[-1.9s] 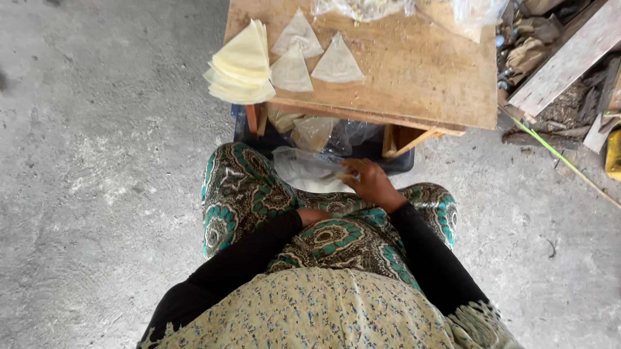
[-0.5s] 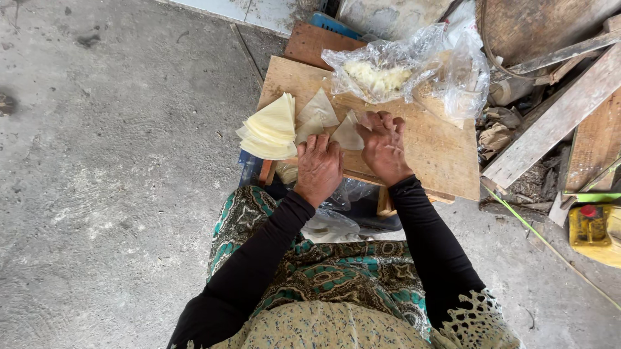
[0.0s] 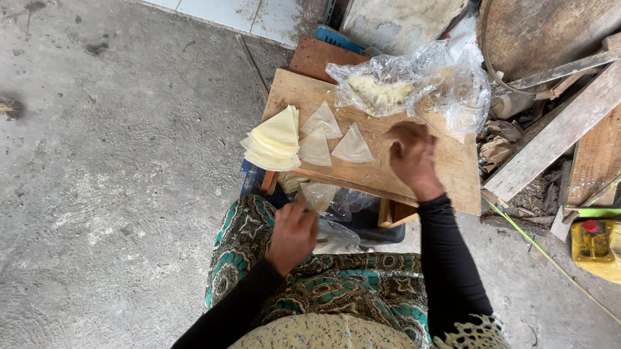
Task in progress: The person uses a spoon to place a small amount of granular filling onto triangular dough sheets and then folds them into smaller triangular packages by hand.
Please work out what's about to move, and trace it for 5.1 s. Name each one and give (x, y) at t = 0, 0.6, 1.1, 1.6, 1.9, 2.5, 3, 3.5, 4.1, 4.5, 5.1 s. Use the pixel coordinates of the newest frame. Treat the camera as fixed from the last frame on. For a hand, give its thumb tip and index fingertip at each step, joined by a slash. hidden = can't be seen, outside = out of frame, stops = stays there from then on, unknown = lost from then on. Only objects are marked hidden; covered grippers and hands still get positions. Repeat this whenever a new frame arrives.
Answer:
white plastic spoon: hidden hidden hidden hidden (453, 104) (473, 119) (375, 151) (363, 151) (368, 144) (324, 149) (327, 145)
left hand: (317, 215)/(315, 213) (281, 225)/(277, 226) (280, 222)/(277, 226) (280, 223)/(276, 228) (279, 223)/(275, 228) (277, 222)/(274, 227) (279, 222)/(275, 226) (281, 222)/(276, 226) stops
right hand: (393, 142)/(381, 141) (478, 114)/(477, 111) (453, 113)/(455, 108) (449, 109)/(452, 104) (460, 111)/(459, 109) (493, 135)/(487, 134) (401, 160)/(395, 159) (391, 155)/(389, 153) (394, 151)/(390, 149) (352, 154)/(350, 149) (355, 150)/(352, 148)

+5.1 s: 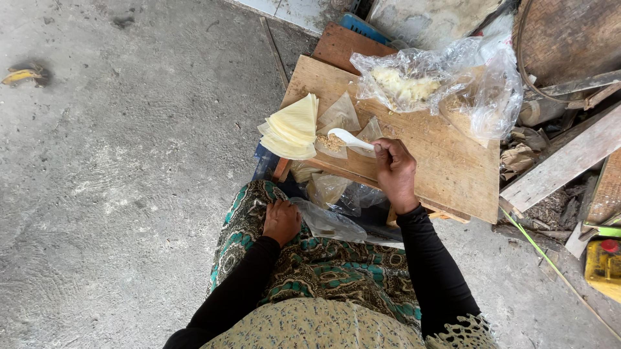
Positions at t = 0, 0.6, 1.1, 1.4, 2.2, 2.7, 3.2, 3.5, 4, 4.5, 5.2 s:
white plastic spoon: (349, 139) (369, 118) (399, 139) (403, 155) (415, 168) (414, 168) (409, 168) (406, 168) (378, 142) (355, 109) (386, 123)
left hand: (297, 212)/(292, 217) (313, 209)/(311, 209) (328, 111)/(325, 106) (326, 111)/(322, 106) (336, 99)/(344, 99) (321, 101)/(321, 99) (310, 122)/(307, 118) (312, 132)/(300, 127) (308, 135)/(295, 135) (304, 135)/(296, 134) (340, 121)/(333, 115)
right hand: (377, 146)/(375, 144) (397, 127)/(394, 125) (427, 156)/(423, 153) (432, 173)/(427, 171) (442, 189)/(437, 186) (440, 189)/(435, 187) (436, 189)/(432, 186) (433, 187)/(429, 185) (408, 157)/(404, 154) (381, 118)/(380, 116) (415, 140)/(409, 137)

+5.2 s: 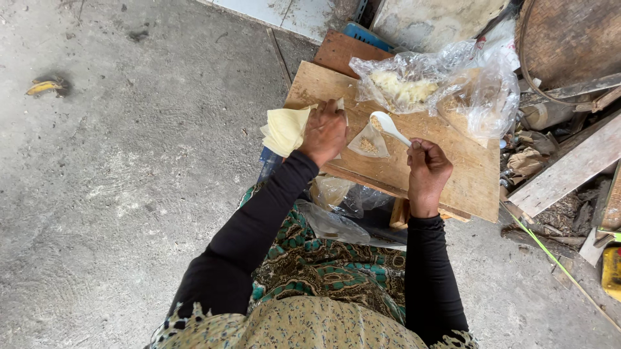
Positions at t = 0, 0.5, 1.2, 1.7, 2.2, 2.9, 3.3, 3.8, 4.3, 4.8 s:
white plastic spoon: (388, 127) (399, 141) (399, 147) (451, 122) (486, 112) hidden hidden hidden hidden hidden
triangular dough sheet: (338, 142) (338, 142) (338, 142) (338, 142) (338, 142) (342, 129) stops
triangular dough sheet: (342, 108) (344, 112) (348, 119) (357, 116) stops
left hand: (343, 127)/(337, 121) (344, 122)/(338, 120) (358, 110)/(350, 109) (356, 111)/(351, 107) (343, 110)/(339, 112) (350, 146)/(343, 143) (352, 144)/(348, 142) (353, 144)/(347, 148) (357, 148)/(354, 147) (356, 149)/(350, 148)
right hand: (418, 144)/(411, 141) (428, 158)/(422, 156) (426, 162)/(420, 160) (477, 148)/(468, 151) (500, 129)/(496, 126) (386, 162)/(386, 158) (388, 156)/(388, 154) (390, 153)/(389, 151) stops

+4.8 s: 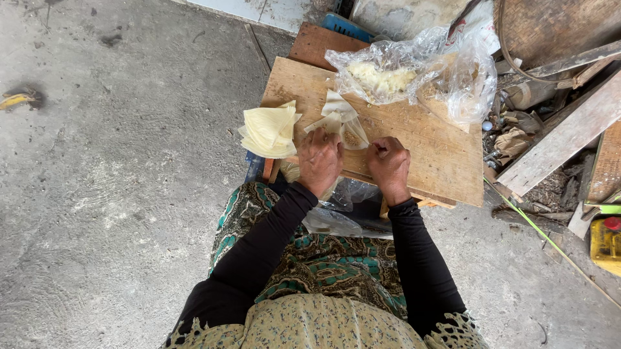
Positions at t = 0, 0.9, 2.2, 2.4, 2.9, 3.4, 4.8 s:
triangular dough sheet: (325, 126) (327, 134) (327, 138) (327, 137) (324, 137) (326, 140) (329, 135)
left hand: (338, 146)/(332, 145) (308, 133)/(304, 129) (315, 140)/(312, 138) (319, 138)/(317, 140) (318, 138)/(318, 131) (317, 145)/(318, 142) (320, 145)/(322, 140)
right hand: (375, 147)/(375, 147) (345, 149)/(346, 144) (342, 154)/(344, 151) (339, 148)/(340, 147) (329, 152)/(327, 145) (335, 144)/(333, 141) (341, 149)/(332, 146)

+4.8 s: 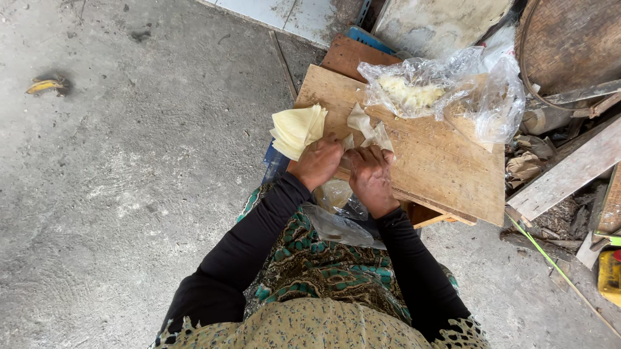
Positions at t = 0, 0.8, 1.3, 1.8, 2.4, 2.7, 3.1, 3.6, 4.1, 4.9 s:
translucent white plastic bag: (338, 227) (338, 227) (338, 227) (338, 227) (338, 227) (338, 227) (338, 227) (338, 227) (330, 228) (325, 249)
triangular dough sheet: (347, 143) (347, 146) (350, 150) (350, 155) (348, 152) (349, 149) (348, 141) (348, 158) hidden hidden
left hand: (336, 153)/(339, 148) (337, 159)/(337, 144) (337, 151)/(342, 140) (334, 161)/(341, 146) (332, 159)/(342, 144) (337, 147)/(342, 143) (338, 138)/(341, 133) (309, 174)/(310, 170) (327, 248)/(321, 252) (317, 248)/(314, 252)
right hand: (357, 158)/(349, 155) (350, 161)/(354, 141) (374, 147)/(370, 138) (412, 120)/(400, 112) (368, 156)/(349, 144) (372, 156)/(355, 144) (356, 160)/(354, 138) (356, 168)/(357, 160) (348, 243)/(349, 241) (336, 260)/(335, 265)

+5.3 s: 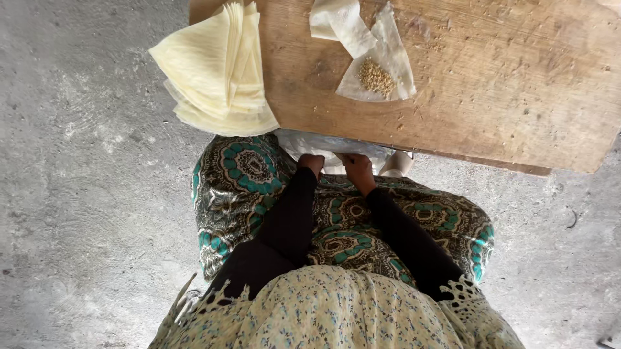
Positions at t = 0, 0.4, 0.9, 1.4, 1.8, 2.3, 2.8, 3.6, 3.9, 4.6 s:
translucent white plastic bag: (328, 152) (326, 149) (350, 157) (353, 151) (354, 152) (341, 138) (351, 144) (365, 145) (365, 138) (361, 157)
left hand: (321, 162)/(312, 164) (340, 183)/(333, 189) (351, 204)/(345, 206) (307, 122)/(300, 117) (313, 127)/(303, 119) (321, 136)/(333, 122) (300, 136)/(295, 140) (279, 115)/(282, 122) (277, 108)/(278, 115) (278, 118)/(277, 123)
right hand: (343, 155)/(344, 157) (355, 156)/(364, 161) (414, 168)/(409, 168) (413, 179)/(405, 178) (416, 189)/(405, 189) (396, 202)/(387, 205) (427, 179)/(420, 170) (457, 162)/(458, 164) (477, 159)/(481, 162) (341, 173)/(347, 176)

